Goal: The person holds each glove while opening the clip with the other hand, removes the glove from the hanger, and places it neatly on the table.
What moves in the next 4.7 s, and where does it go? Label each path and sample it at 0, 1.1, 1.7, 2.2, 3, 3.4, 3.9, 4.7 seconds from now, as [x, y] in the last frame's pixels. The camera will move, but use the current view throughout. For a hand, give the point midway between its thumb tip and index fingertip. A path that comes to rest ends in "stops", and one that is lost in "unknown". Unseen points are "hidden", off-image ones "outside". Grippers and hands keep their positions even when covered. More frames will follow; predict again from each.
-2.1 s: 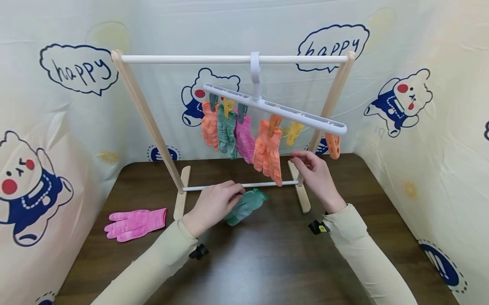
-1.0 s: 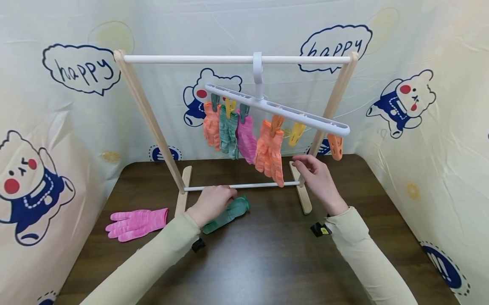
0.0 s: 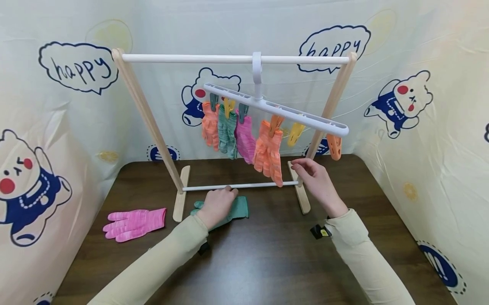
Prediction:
left hand: [225, 198] [229, 189] [234, 178] [240, 168] [246, 159] [247, 158] [248, 158] [250, 149]
right hand: [286, 164] [287, 165] [287, 162] [281, 155] [269, 138] [267, 130] [267, 123] [268, 123]

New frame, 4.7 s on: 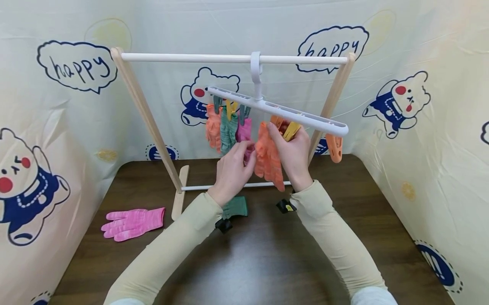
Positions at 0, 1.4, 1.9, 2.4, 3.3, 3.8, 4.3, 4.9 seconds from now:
orange knit glove: [269, 157] [270, 155] [269, 155] [269, 156] [268, 161] [268, 167] [264, 171] [265, 175]
left hand: [248, 148] [251, 147] [251, 149] [252, 152] [251, 159] [250, 166] [247, 172] [250, 174]
right hand: [266, 123] [266, 121] [266, 118] [265, 118] [265, 118] [267, 121] [273, 122] [268, 147]

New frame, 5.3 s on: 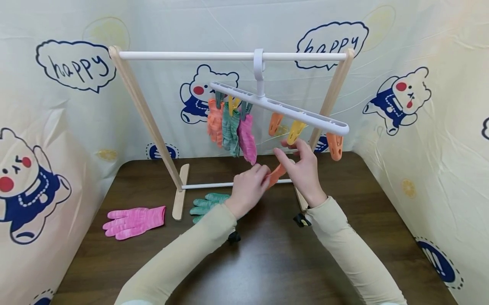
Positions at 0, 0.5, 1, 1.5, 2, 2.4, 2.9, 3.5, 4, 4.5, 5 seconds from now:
orange knit glove: [276, 175] [272, 203] [272, 208] [271, 203] [272, 199] [272, 200] [266, 202] stops
left hand: [262, 177] [275, 206] [275, 223] [272, 222] [272, 219] [271, 220] [245, 205] [227, 208] [227, 197] [231, 175] [236, 161]
right hand: [272, 147] [274, 147] [275, 146] [277, 145] [276, 145] [277, 146] [276, 147] [273, 148] [261, 145] [249, 133] [239, 123]

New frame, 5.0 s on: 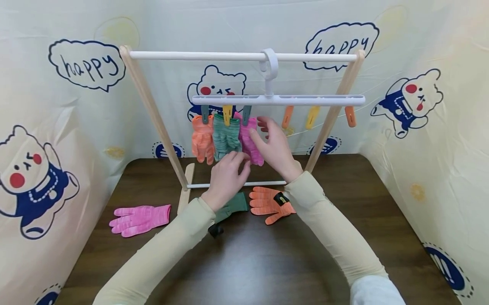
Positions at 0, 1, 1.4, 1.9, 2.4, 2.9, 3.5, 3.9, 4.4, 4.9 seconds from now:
pink knit glove: [251, 141] [252, 142] [254, 143] [256, 146] [257, 146] [259, 151] [259, 152] [259, 150] stops
left hand: [242, 161] [246, 153] [243, 151] [242, 147] [238, 143] stops
right hand: [247, 123] [239, 111] [240, 113] [241, 113] [241, 115] [241, 117] [242, 119] [242, 117] stops

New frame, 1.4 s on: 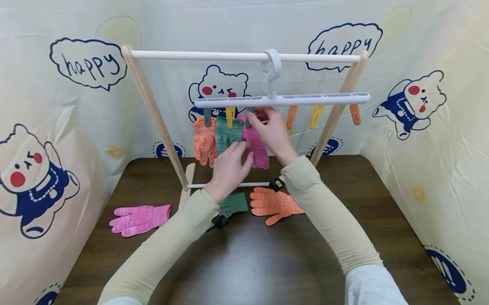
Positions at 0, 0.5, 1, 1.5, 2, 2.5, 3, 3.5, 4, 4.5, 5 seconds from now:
pink knit glove: [256, 144] [258, 146] [258, 147] [260, 152] [261, 153] [260, 151] [259, 149] [257, 151] [256, 150] [254, 150] [253, 152]
left hand: [245, 151] [243, 148] [239, 144] [238, 142] [238, 141] [237, 143] stops

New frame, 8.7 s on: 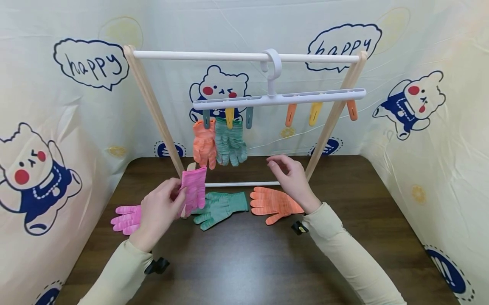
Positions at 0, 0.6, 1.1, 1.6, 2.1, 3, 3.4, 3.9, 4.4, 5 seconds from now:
pink knit glove: [193, 191] [162, 201] [141, 208] [124, 210] [120, 221] [136, 242] [135, 245] [135, 243] [123, 248] [123, 248]
left hand: [177, 189] [147, 200] [122, 207] [109, 211] [111, 224] [136, 250] [139, 252] [145, 248] [157, 231] [181, 208]
right hand: [261, 162] [264, 164] [265, 165] [264, 166] [264, 167] [263, 169] [262, 169] [263, 170] [260, 167] [251, 159]

